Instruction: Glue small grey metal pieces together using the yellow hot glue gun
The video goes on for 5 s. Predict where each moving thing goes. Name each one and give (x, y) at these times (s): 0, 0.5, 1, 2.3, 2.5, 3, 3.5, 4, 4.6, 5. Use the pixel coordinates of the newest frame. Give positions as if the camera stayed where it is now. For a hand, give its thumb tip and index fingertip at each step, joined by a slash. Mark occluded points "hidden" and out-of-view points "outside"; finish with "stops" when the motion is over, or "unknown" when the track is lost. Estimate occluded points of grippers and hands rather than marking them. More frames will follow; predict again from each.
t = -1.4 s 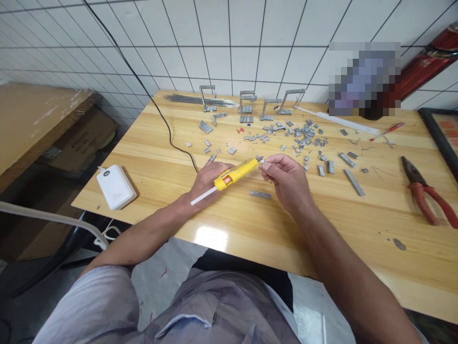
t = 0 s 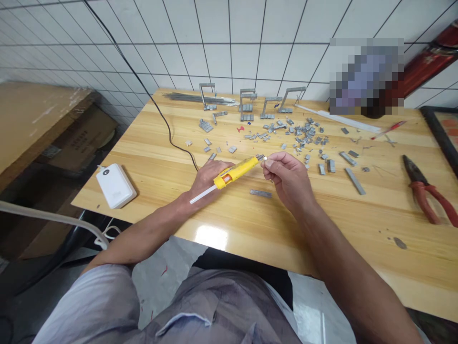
yellow hot glue gun: (235, 173) (235, 172) (234, 173) (179, 147) stops
small grey metal piece: (265, 159) (265, 158) (265, 158) (264, 186) (258, 195) (250, 204) (250, 206) (252, 193) stops
left hand: (233, 174)/(234, 170) (233, 175)/(236, 171) (234, 175)/(235, 170) (180, 156)/(172, 145) (208, 176)/(209, 170) (248, 209)/(249, 209) (250, 208)/(251, 209) (252, 196)/(251, 199) stops
right hand: (262, 164)/(268, 162) (264, 163)/(268, 162) (264, 163)/(268, 161) (260, 190)/(266, 189) (254, 199)/(266, 196) (246, 208)/(259, 203) (250, 214)/(258, 201) (273, 200)/(268, 194) (265, 197)/(257, 194) (261, 194)/(257, 192)

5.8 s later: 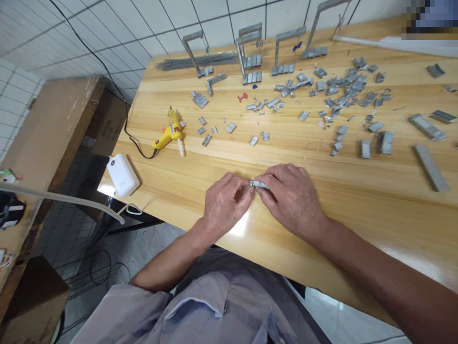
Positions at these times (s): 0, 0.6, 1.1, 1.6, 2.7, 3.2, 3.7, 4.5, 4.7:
grey metal strip: (260, 185) (259, 185) (259, 185) (259, 186) (263, 184) (263, 185) (265, 184) (269, 182) (270, 181)
left hand: (250, 186)/(249, 189) (249, 185)/(249, 192) (251, 187)/(248, 188) (250, 186)/(253, 184) (249, 184)/(253, 183) (248, 185)/(254, 183) (249, 190)/(254, 175) (249, 186)/(256, 177) (248, 184)/(256, 180)
right hand: (260, 184)/(258, 184) (261, 184)/(257, 184) (262, 185)/(256, 184) (262, 185)/(258, 184) (262, 186)/(258, 181) (263, 186)/(258, 181) (263, 186)/(260, 180) (279, 181)/(280, 172) (282, 189)/(284, 179)

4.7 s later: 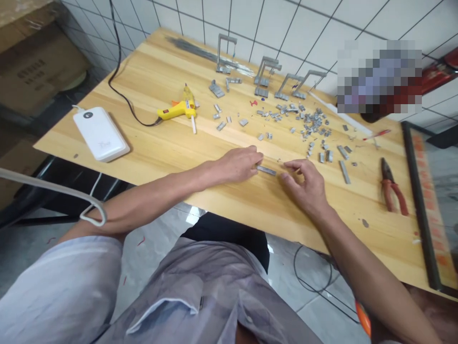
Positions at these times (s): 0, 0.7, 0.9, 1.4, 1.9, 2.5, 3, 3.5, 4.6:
grey metal strip: (267, 171) (264, 171) (264, 171) (264, 171) (263, 167) (269, 163) (274, 162) stops
left hand: (254, 170)/(257, 168) (255, 169)/(255, 168) (255, 169)/(256, 168) (254, 169)/(254, 168) (256, 166)/(255, 168) (267, 159)/(263, 164) (253, 168)/(251, 173) (254, 164)/(260, 167) (251, 166)/(255, 172)
right hand: (281, 174)/(283, 167) (263, 173)/(263, 167) (263, 172)/(262, 168) (263, 171)/(262, 170) (265, 168)/(262, 167) (270, 165)/(264, 165) (278, 165)/(274, 164) stops

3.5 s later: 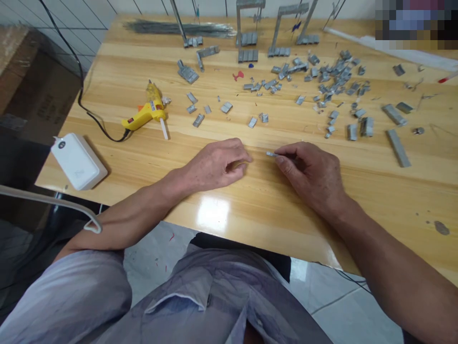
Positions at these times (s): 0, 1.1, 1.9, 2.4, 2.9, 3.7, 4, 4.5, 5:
left hand: (243, 163)/(253, 165) (240, 166)/(248, 172) (238, 164)/(249, 170) (239, 165)/(247, 173) (240, 166)/(247, 175) (238, 167)/(246, 176) (238, 169)/(246, 171) (238, 158)/(240, 161) (238, 149)/(242, 153)

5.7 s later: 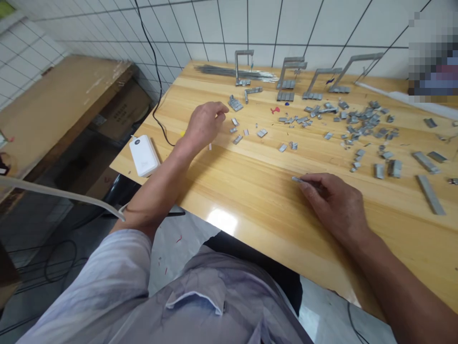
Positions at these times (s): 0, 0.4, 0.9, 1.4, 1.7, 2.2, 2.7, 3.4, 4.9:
left hand: (222, 117)/(227, 114) (194, 126)/(197, 123) (201, 131)/(200, 123) (200, 142)/(204, 137) (202, 142)/(206, 136) (197, 138)/(201, 132) stops

